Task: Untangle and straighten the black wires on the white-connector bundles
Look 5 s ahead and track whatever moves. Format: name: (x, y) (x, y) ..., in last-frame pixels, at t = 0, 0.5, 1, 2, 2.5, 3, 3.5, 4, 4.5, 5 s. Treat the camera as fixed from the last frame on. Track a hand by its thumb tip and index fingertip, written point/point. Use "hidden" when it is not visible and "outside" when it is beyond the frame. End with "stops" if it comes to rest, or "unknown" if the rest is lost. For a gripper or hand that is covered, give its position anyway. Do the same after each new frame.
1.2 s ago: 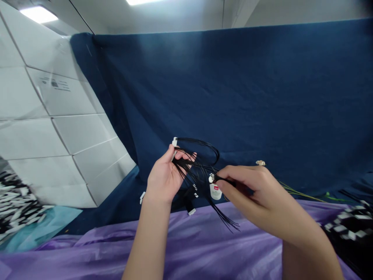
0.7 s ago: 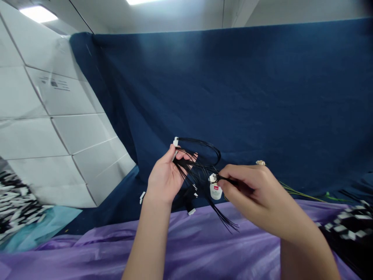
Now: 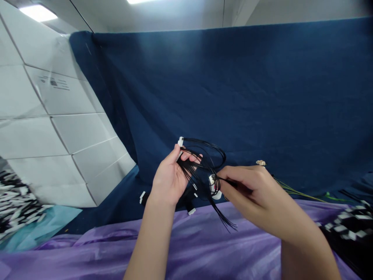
black wire bundle with white connector: (199, 165) (199, 165) (198, 165) (194, 165) (194, 165) (195, 166) (194, 166) (192, 172) (193, 184) (204, 188)
left hand: (179, 146)/(183, 150) (179, 145)/(184, 149) (178, 145)/(182, 149) (173, 145)/(178, 147) (173, 145)/(178, 148) (174, 144)/(178, 148) (174, 145)/(179, 149) (171, 148)/(175, 152) (169, 151)/(173, 154) (179, 154)/(185, 156)
right hand: (220, 181)/(231, 199) (221, 184)/(234, 201) (220, 185)/(233, 201) (245, 180)/(254, 207) (237, 177)/(245, 202) (228, 169)/(224, 182) (225, 171)/(234, 194) (227, 186)/(268, 209) unknown

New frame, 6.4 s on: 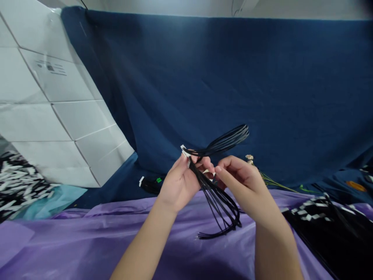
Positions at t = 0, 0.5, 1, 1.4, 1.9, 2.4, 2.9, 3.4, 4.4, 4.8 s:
black wire bundle with white connector: (206, 179) (200, 181) (204, 179) (206, 172) (204, 177) (204, 181) (206, 184) (206, 185) (206, 187) (204, 176)
left hand: (191, 151)/(195, 164) (190, 151)/(190, 166) (193, 152)/(198, 162) (189, 150)/(196, 155) (192, 152)/(197, 156) (196, 154)/(202, 159) (202, 155)/(204, 163) (202, 155)/(205, 163) (208, 163)/(210, 170) (191, 152)/(195, 156)
right hand: (214, 167)/(215, 177) (204, 185)/(200, 187) (214, 176)/(211, 178) (293, 160)/(284, 161) (316, 147)/(310, 149) (228, 175)/(224, 175) (219, 168)/(215, 168) (221, 167)/(217, 168) (220, 169)/(216, 170) (221, 164)/(222, 166)

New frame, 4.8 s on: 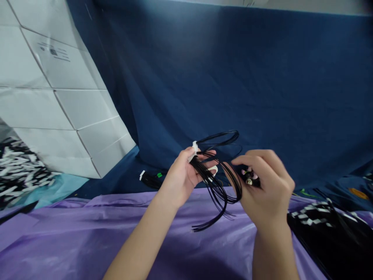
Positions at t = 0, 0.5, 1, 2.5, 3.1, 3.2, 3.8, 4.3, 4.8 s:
black wire bundle with white connector: (210, 173) (209, 176) (209, 175) (211, 182) (210, 181) stops
left hand: (197, 148)/(200, 152) (197, 148)/(201, 153) (198, 148)/(203, 152) (208, 153)/(211, 161) stops
right hand: (229, 162)/(230, 164) (213, 171)/(212, 178) (244, 158)/(238, 160) (233, 169)/(231, 173) (233, 169)/(232, 174) (233, 169)/(232, 173) (234, 173)/(230, 176) stops

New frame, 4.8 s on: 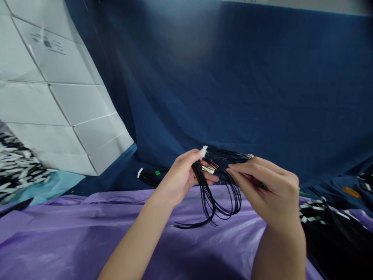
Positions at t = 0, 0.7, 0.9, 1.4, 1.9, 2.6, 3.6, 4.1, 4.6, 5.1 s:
black wire bundle with white connector: (206, 180) (206, 180) (205, 181) (205, 183) (204, 176) (208, 178) (210, 169) (211, 170) (206, 173) (209, 176)
left hand: (204, 151)/(207, 160) (207, 153)/(208, 162) (205, 153)/(207, 161) (206, 158)/(204, 166) (189, 146)/(193, 151) (199, 151)/(204, 158) (193, 145)/(199, 153) (195, 145)/(199, 153) (194, 147)/(199, 156) (196, 150)/(199, 159)
right hand: (233, 171)/(231, 174) (237, 166)/(231, 169) (232, 166)/(226, 168) (222, 165)/(216, 165) (222, 156)/(229, 151) (232, 149)/(230, 151) (205, 169)/(201, 167) (208, 172)/(207, 170) (267, 158)/(262, 154) (280, 144)/(266, 141)

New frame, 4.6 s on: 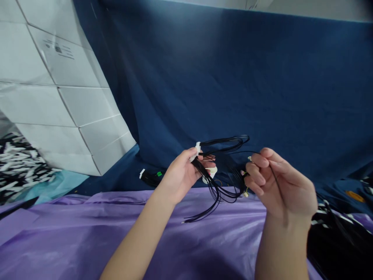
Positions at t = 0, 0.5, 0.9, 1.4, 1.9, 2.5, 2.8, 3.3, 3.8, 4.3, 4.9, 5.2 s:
black wire bundle with white connector: (209, 174) (211, 178) (211, 177) (212, 178) (212, 179) (213, 179) (213, 179) (215, 181) (214, 179) (212, 173) stops
left hand: (197, 149)/(202, 157) (198, 151)/(201, 161) (198, 151)/(201, 160) (205, 153)/(207, 161) (207, 153)/(208, 162) (211, 155)/(212, 167) (211, 157)/(214, 168) (216, 161)/(216, 172) (211, 156)/(212, 164) (195, 147)/(200, 152) (196, 148)/(201, 157) (198, 149)/(203, 155)
right hand: (268, 160)/(263, 156) (281, 146)/(268, 144) (326, 167)/(315, 155) (240, 167)/(238, 173) (236, 166)/(232, 171) (237, 165)/(234, 173) (235, 165)/(231, 169) (232, 166)/(229, 168) (238, 164)/(239, 158) (234, 166)/(236, 173) (217, 171)/(218, 181) (219, 169)/(219, 176)

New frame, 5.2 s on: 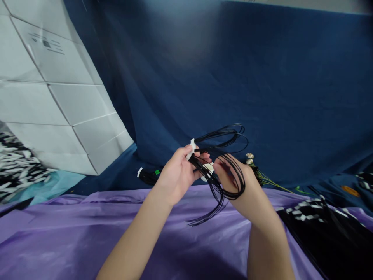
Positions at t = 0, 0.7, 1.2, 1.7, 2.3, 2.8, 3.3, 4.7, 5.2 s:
black wire bundle with white connector: (210, 172) (210, 177) (208, 177) (206, 180) (208, 179) (207, 179) (208, 179) (209, 180) (209, 183)
left hand: (193, 147)/(198, 153) (200, 151)/(202, 158) (201, 149)/(200, 158) (202, 151)/(204, 161) (204, 152)/(206, 163) (205, 153)/(206, 164) (206, 154)/(207, 165) (208, 156)/(209, 166) (210, 161)/(212, 172)
right hand: (215, 166)/(215, 174) (293, 144)/(282, 140) (290, 156)/(296, 156) (236, 166)/(233, 170) (238, 168)/(235, 174) (238, 168)/(236, 175) (238, 169)/(235, 175) (239, 166)/(236, 172) (228, 166)/(225, 169)

